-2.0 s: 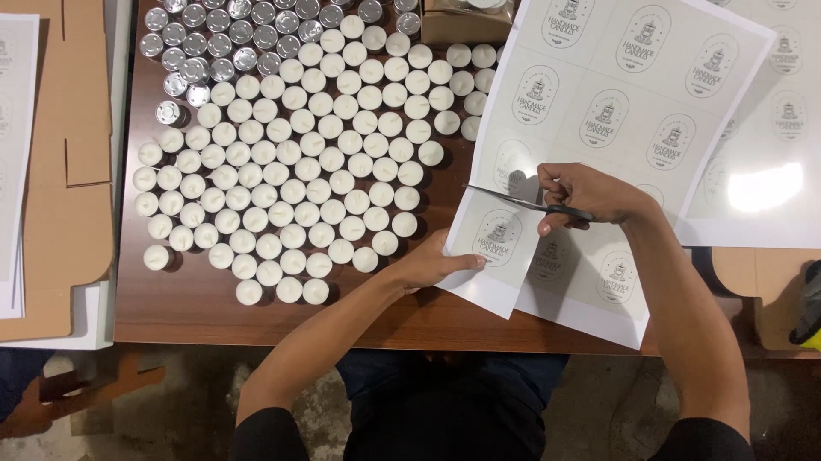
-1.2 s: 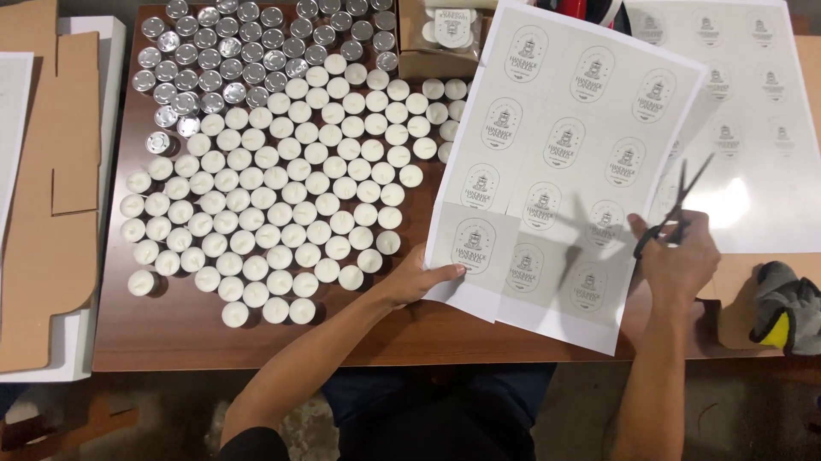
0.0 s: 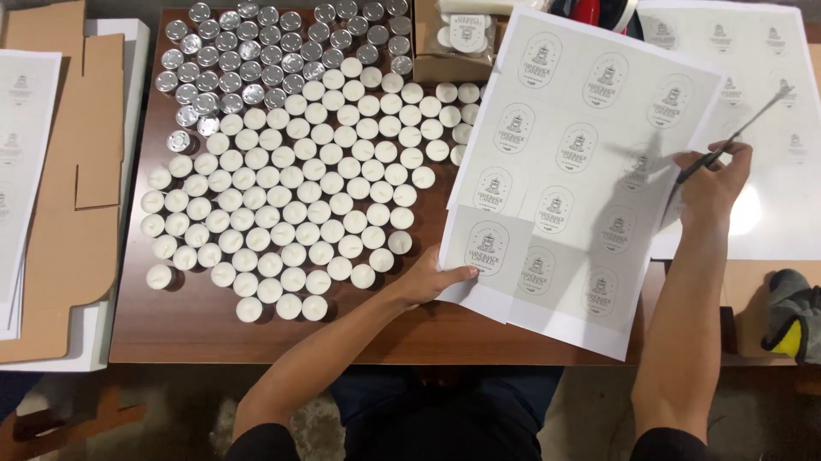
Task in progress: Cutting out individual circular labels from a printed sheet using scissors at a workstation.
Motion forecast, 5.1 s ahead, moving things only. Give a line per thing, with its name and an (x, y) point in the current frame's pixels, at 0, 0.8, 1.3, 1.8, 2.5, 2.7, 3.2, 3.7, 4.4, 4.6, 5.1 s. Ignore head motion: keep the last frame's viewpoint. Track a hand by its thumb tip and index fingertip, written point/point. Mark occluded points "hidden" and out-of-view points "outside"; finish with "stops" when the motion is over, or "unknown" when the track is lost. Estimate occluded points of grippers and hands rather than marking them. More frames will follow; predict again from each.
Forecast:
black-handled scissors: (723, 147) (639, 221) (563, 229) (553, 239) (550, 263) (505, 314) (490, 295) (490, 295) (494, 296) (494, 291) (491, 286)
small single-label paper piece: (482, 261) (467, 235) (477, 240) (472, 251) (486, 208) (475, 196) (489, 217) (488, 217) (487, 217) (488, 217) (479, 212)
left hand: (477, 271)/(485, 251) (453, 238)/(460, 236) (463, 252)/(469, 233) (468, 264)/(473, 251) (462, 242)/(468, 248) (449, 237)/(459, 232) (467, 249)/(465, 240) (466, 251)/(468, 236) (465, 252)/(467, 238) (465, 254)/(468, 239) (463, 251)/(459, 236)
right hand: (680, 159)/(715, 152) (599, 225)/(626, 215) (525, 245)/(551, 218) (504, 264)/(530, 240) (508, 272)/(543, 255) (479, 336)/(508, 315) (471, 315)/(491, 297) (472, 315)/(491, 297) (473, 312)/(492, 295) (473, 308)/(492, 293) (469, 306)/(492, 287)

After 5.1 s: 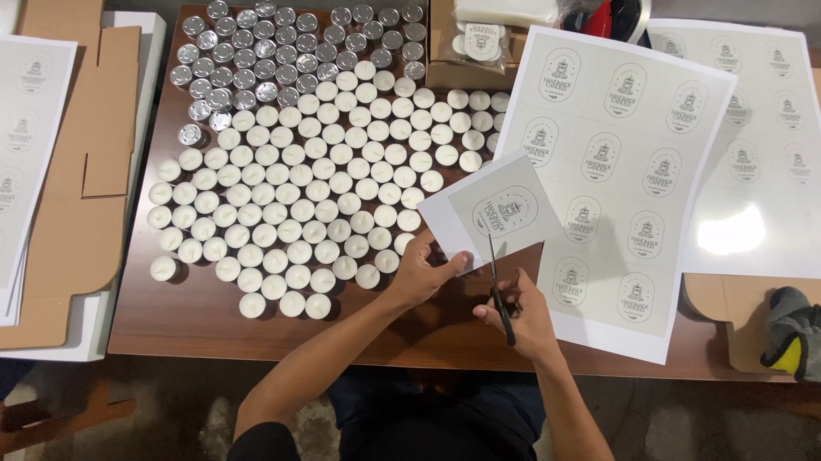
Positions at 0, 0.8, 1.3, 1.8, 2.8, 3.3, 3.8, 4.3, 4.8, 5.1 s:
black-handled scissors: (496, 289) (509, 296) (513, 275) (502, 255) (498, 268) (495, 265) (493, 264) (493, 259) (492, 250) (492, 247)
small single-label paper piece: (490, 214) (482, 228) (467, 217) (449, 202) (458, 212) (458, 209) (457, 213) (457, 217) stops
left hand: (473, 252)/(469, 238) (461, 238)/(455, 226) (454, 234)/(448, 219) (451, 219)/(441, 199) (457, 234)/(444, 209) (455, 229)/(443, 207) (456, 230)/(441, 209) (459, 234)/(440, 212) stops
right hand: (474, 309)/(497, 291) (489, 321)/(514, 299) (500, 301)/(519, 277) (494, 281)/(504, 254) (482, 300)/(491, 273) (478, 290)/(493, 268) (473, 286)/(491, 263) (464, 282)/(484, 260) (458, 279)/(483, 258) (452, 276)/(472, 251)

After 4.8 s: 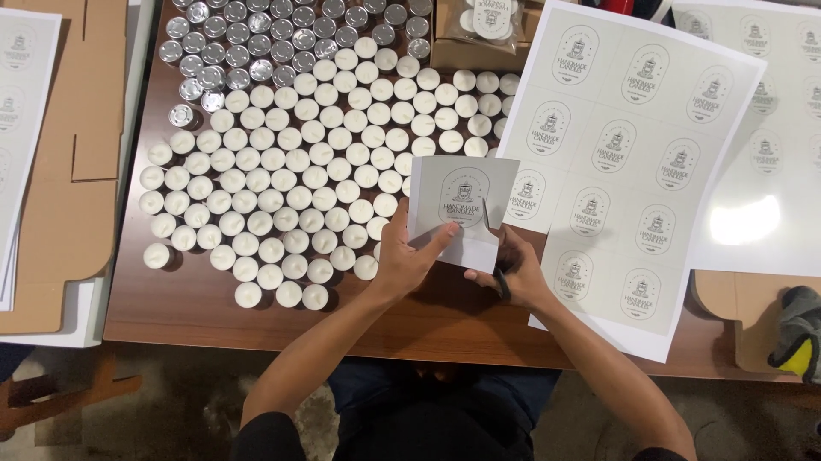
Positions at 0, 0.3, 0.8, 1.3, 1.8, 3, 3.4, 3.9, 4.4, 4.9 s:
small single-label paper piece: (460, 213) (460, 212) (458, 214) (459, 215) (459, 215) (446, 228) stops
right hand: (458, 273)/(484, 251) (451, 270)/(474, 244) (454, 277)/(469, 244) (458, 273)/(474, 244) (457, 273)/(473, 243) (462, 286)/(470, 259) (463, 291)/(463, 257) (463, 292)/(465, 261) (464, 300)/(469, 274) (463, 303)/(468, 278)

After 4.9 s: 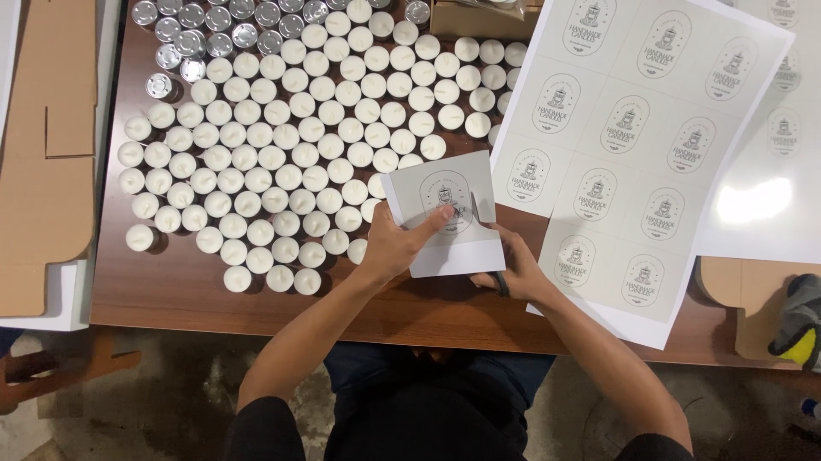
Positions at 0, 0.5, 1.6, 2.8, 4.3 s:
left hand: (453, 217)/(444, 190) (455, 216)/(445, 187) (459, 216)/(455, 194) (460, 219)/(456, 193) (467, 223)/(462, 196)
right hand: (461, 287)/(467, 262) (459, 280)/(467, 257) (455, 285)/(468, 258) (459, 281)/(470, 258) (470, 275)/(471, 241)

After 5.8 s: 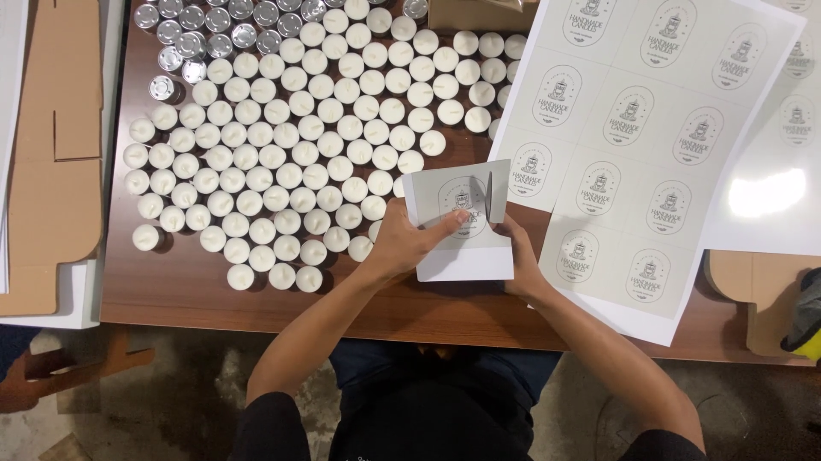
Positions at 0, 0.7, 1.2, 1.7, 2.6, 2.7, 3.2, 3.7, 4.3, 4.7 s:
small single-label paper piece: (460, 220) (462, 222) (460, 224) (461, 226) (455, 232) (456, 231) (452, 232) (445, 234) stops
left hand: (466, 222)/(462, 197) (470, 222)/(467, 201) (467, 225)/(464, 203) (470, 227)/(466, 203) (462, 232)/(459, 209) (461, 232)/(459, 209) (458, 234)/(456, 210) (455, 235)/(454, 215) stops
right hand: (465, 256)/(479, 242) (461, 254)/(475, 240) (459, 252)/(469, 236) (462, 248)/(467, 227) (460, 257)/(474, 232) stops

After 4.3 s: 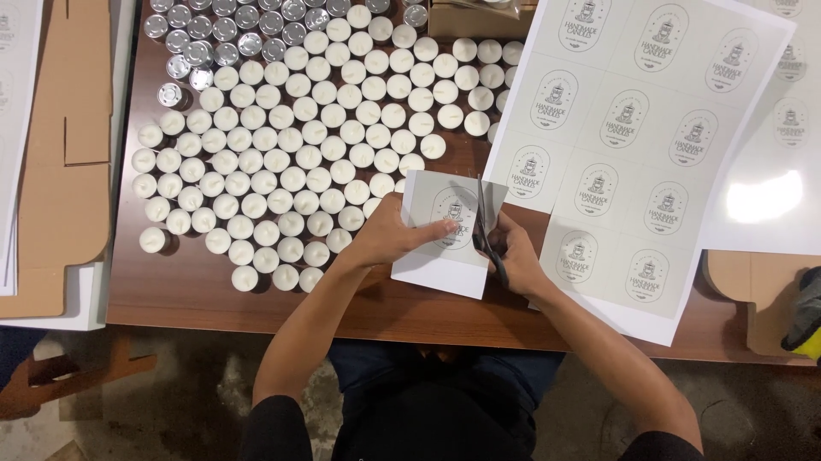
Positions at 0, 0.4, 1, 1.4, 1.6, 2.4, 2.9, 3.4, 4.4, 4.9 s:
black-handled scissors: (484, 232) (482, 233) (482, 234) (482, 231) (480, 231) (480, 232) (479, 231) (478, 236) (514, 203) (500, 212)
small single-label paper piece: (445, 233) (445, 234) (444, 233) (444, 234) (443, 234) (442, 237) (437, 239) (430, 244) (469, 196) (448, 191)
left hand: (455, 230)/(453, 218) (457, 228)/(455, 218) (456, 228)/(454, 217) (457, 227)/(455, 217) (456, 227)/(453, 217) (457, 227)/(455, 216) (445, 233)/(443, 224) (447, 232)/(444, 226) (386, 187)/(435, 171) (457, 203)/(449, 175)
right hand: (462, 253)/(474, 237) (464, 254)/(475, 237) (462, 252)/(474, 238) (462, 250)/(474, 237) (463, 251)/(475, 238) (467, 249)/(481, 235) (464, 250)/(482, 239) (465, 256)/(484, 242) (488, 222)/(501, 220) (475, 224)/(487, 216)

